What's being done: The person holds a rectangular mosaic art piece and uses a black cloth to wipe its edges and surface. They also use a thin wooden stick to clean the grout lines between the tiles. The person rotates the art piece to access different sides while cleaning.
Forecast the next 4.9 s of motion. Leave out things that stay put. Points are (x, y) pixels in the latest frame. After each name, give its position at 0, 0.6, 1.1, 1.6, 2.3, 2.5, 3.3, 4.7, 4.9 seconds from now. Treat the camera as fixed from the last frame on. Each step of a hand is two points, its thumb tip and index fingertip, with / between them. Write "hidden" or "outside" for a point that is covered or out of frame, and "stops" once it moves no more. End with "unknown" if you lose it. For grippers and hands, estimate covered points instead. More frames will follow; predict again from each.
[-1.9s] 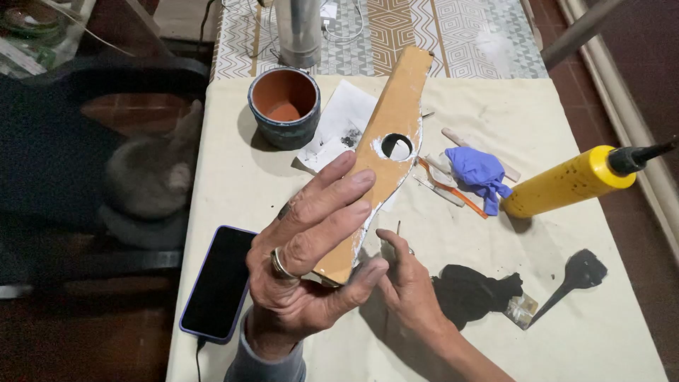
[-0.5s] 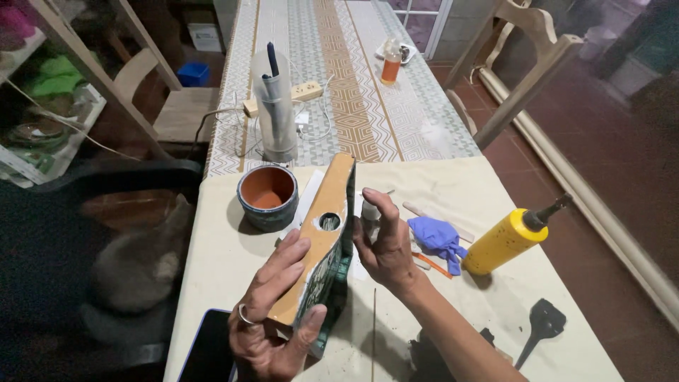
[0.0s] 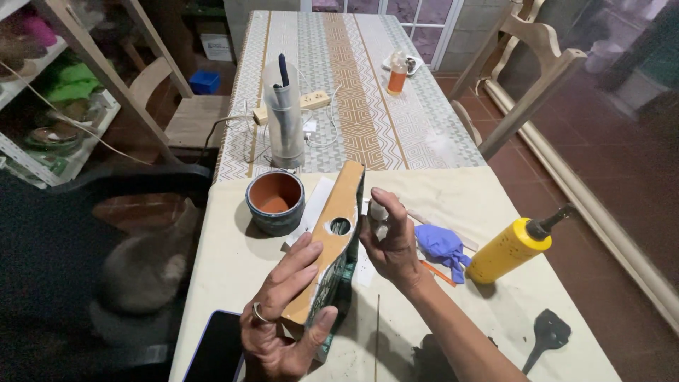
wooden mosaic tray: (332, 253) (330, 252) (327, 249) (325, 245) (327, 248) (324, 249) (345, 263) (330, 278) (329, 277)
small clear spray bottle: (378, 221) (378, 236) (378, 257) (379, 275) (396, 310) (394, 325) (449, 262) outside outside
left hand: (335, 313)/(320, 276) (333, 314)/(317, 276) (334, 312)/(316, 276) (333, 309)/(316, 272) (331, 299)/(283, 228) (328, 262)/(259, 200) (302, 292)/(291, 272) outside/(301, 347) outside/(306, 349)
right hand: (363, 221)/(375, 191) (363, 243)/(368, 214) (369, 267)/(364, 231) (368, 284)/(359, 248) (379, 286)/(389, 243) (374, 304)/(380, 266) (439, 239)/(444, 210) outside/(342, 356) outside/(342, 359)

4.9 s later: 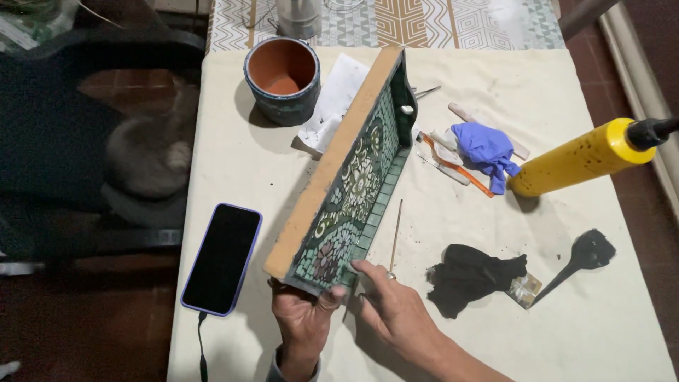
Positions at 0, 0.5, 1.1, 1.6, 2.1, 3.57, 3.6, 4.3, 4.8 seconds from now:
wooden mosaic tray: (346, 175) (344, 178) (346, 181) (343, 180) (345, 179) (436, 196) (438, 198) (431, 199) (407, 169)
small clear spray bottle: (368, 290) (410, 241) (436, 207) (443, 169) (455, 174) (380, 258) (381, 258) (367, 253) (388, 277)
left hand: (342, 289)/(316, 253) (343, 291)/(312, 255) (343, 283)/(313, 255) (339, 280)/(303, 250) (327, 267)/(293, 226) (317, 241)/(337, 220) (319, 241)/(341, 220) (323, 246)/(341, 232) (321, 229)/(325, 213)
right hand: (356, 300)/(356, 261) (399, 249)/(394, 211) (419, 186)/(422, 153) (430, 164)/(444, 126) (443, 174)/(485, 118) (353, 241)/(336, 189) (353, 245)/(336, 189) (328, 238)/(321, 195) (385, 295)/(355, 242)

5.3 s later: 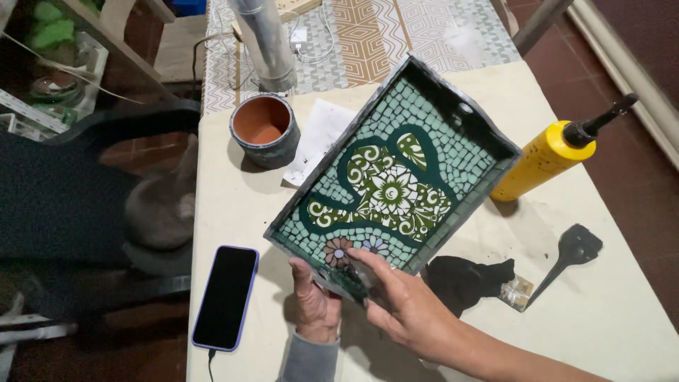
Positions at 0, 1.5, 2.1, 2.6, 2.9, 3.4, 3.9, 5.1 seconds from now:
wooden mosaic tray: (390, 186) (209, 178) (246, 177) (274, 176) (284, 116) (330, 56) (334, 84) (240, 87)
small clear spray bottle: (373, 289) (492, 198) stops
black cloth: (467, 281) (467, 281) (469, 280) (460, 315) (451, 309) stops
stained white paper towel: (318, 140) (318, 140) (318, 140) (318, 140) (318, 140) (318, 140) (318, 140) (358, 154)
left hand: (300, 268)/(310, 225) (192, 278)/(157, 236) unknown
right hand: (377, 308)/(350, 250) (477, 200)/(557, 146) (487, 308)/(469, 282) (476, 300)/(464, 278) (408, 201)/(404, 187) (432, 12)/(381, 32) outside (381, 155)/(386, 149)

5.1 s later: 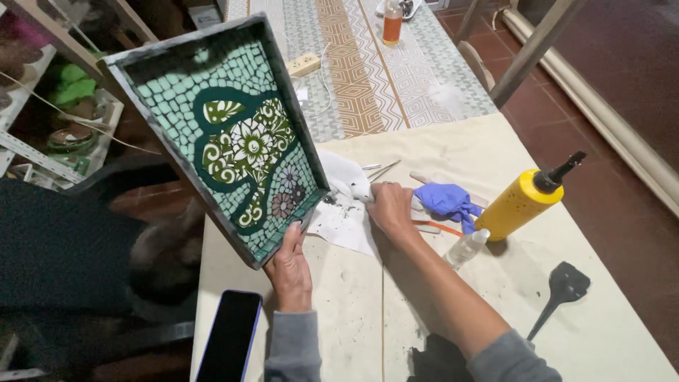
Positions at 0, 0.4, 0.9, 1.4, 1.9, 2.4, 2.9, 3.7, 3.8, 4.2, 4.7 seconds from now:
wooden mosaic tray: (231, 149) (219, 141) (261, 154) (304, 173) (318, 180) (319, 188) (292, 176) (237, 191) (242, 186) (270, 189) (281, 228)
black cloth: (440, 362) (440, 362) (440, 362) (440, 362) (440, 362) (440, 362) (440, 362) outside outside (430, 343) (420, 310)
stained white paper towel: (345, 204) (345, 211) (348, 231) (368, 241) stops
left hand: (295, 219)/(269, 210) (290, 224)/(264, 213) (304, 231)/(282, 221) (307, 249)/(292, 233) (306, 257)/(308, 252) (296, 260)/(300, 259) (300, 260)/(286, 239) (303, 289)/(270, 256) (303, 290)/(271, 257) (293, 289)/(272, 260) (273, 328)/(243, 290)
right hand: (369, 203)/(374, 198) (338, 233)/(341, 230) (359, 237)/(353, 228) (366, 172)/(358, 143) (365, 170)/(353, 154) (363, 176)/(375, 144) (373, 154)/(365, 118) (399, 368)/(379, 346) (389, 357)/(375, 338) (394, 295)/(394, 293) (412, 335)/(412, 287)

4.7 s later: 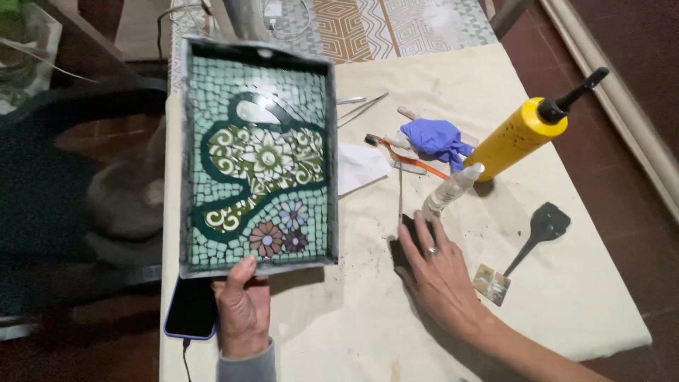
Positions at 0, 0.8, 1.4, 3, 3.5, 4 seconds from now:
wooden mosaic tray: (260, 159) (287, 219) (298, 207) stops
black cloth: (405, 246) (436, 266) (394, 244) (413, 246) (376, 275) (399, 246)
left hand: (255, 265)/(220, 227) (237, 289)/(230, 257) (257, 291)/(237, 262) (270, 312)/(245, 277) unknown
right hand: (398, 269)/(401, 224) (463, 254)/(453, 245) (398, 274)/(413, 233) (408, 238)/(418, 224) (386, 279)/(387, 271) (390, 229)/(391, 213)

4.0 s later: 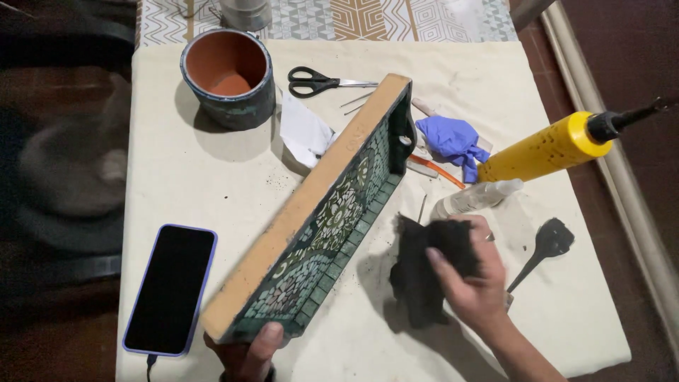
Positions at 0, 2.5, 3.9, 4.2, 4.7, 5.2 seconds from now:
wooden mosaic tray: (318, 212) (329, 216) (332, 198) (340, 202) stops
black cloth: (430, 265) (395, 237) (361, 282) (367, 291) (364, 301) (357, 324)
left hand: (272, 330)/(242, 289) outside/(253, 369) (281, 319)/(260, 273) (284, 322)/(262, 276) (287, 327)/(267, 283) (284, 326)/(252, 273)
right hand: (432, 251)/(435, 233) (360, 262)/(355, 251) (320, 330)/(328, 326) (355, 340)/(361, 326) (306, 336)/(297, 313) (399, 309)/(392, 308)

